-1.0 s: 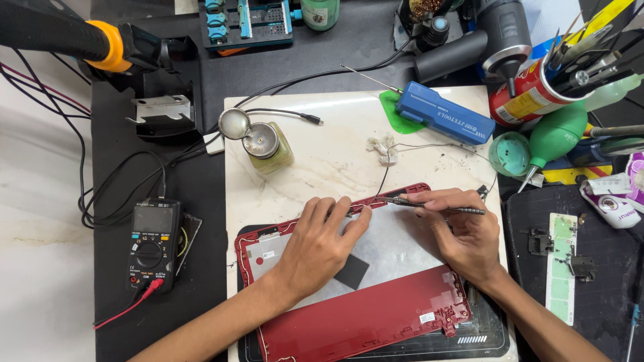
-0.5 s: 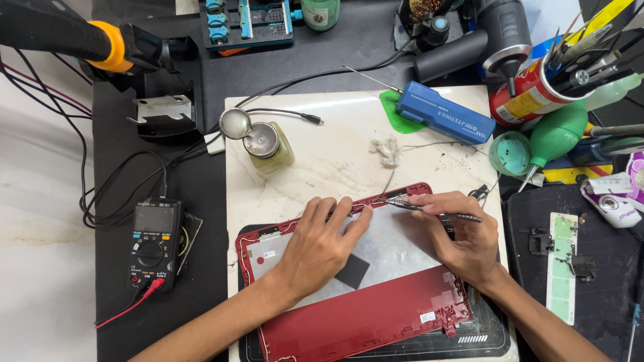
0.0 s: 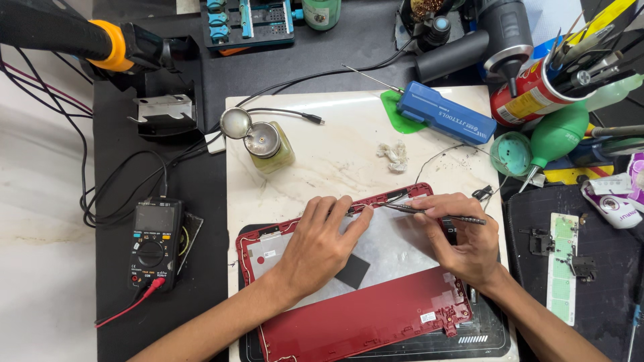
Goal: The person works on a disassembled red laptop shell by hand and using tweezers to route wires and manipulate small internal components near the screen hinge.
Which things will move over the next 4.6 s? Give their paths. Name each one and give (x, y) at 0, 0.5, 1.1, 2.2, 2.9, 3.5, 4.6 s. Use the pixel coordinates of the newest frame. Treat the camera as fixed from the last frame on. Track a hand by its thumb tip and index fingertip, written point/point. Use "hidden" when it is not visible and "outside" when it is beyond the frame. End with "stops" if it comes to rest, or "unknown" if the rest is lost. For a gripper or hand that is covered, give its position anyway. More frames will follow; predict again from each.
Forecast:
metal tweezers: (434, 214) (435, 211) (432, 213) (472, 190) (449, 208) stops
thin black antenna wire: (435, 156) (428, 152) (423, 149) (440, 152) (444, 152) stops
left hand: (346, 231)/(366, 206) (350, 235)/(366, 204) (350, 229)/(366, 204) (354, 238)/(369, 200) (354, 238)/(376, 203) (352, 225)/(357, 195) (355, 228)/(378, 205)
right hand: (422, 222)/(432, 208) (424, 218)/(435, 205) (423, 220)/(427, 209) (451, 198)/(467, 184) (442, 215)/(451, 204) stops

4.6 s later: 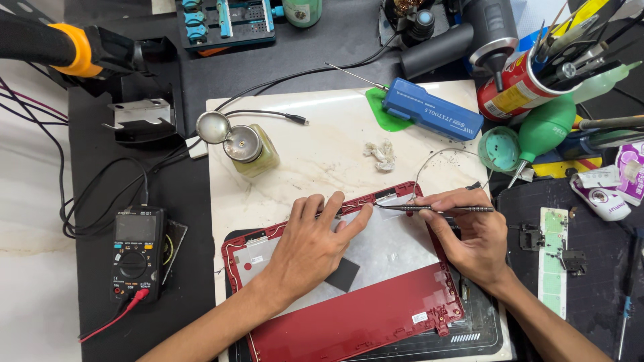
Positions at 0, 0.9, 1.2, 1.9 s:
metal tweezers: (436, 208) (434, 205) (435, 199) (450, 197)
left hand: (345, 231)/(367, 206) (341, 230)/(370, 204) (344, 231)/(371, 203) (352, 229)/(379, 197)
right hand: (428, 217)/(439, 203) (427, 213)/(439, 200) (427, 207)/(440, 193) (444, 205)/(458, 191)

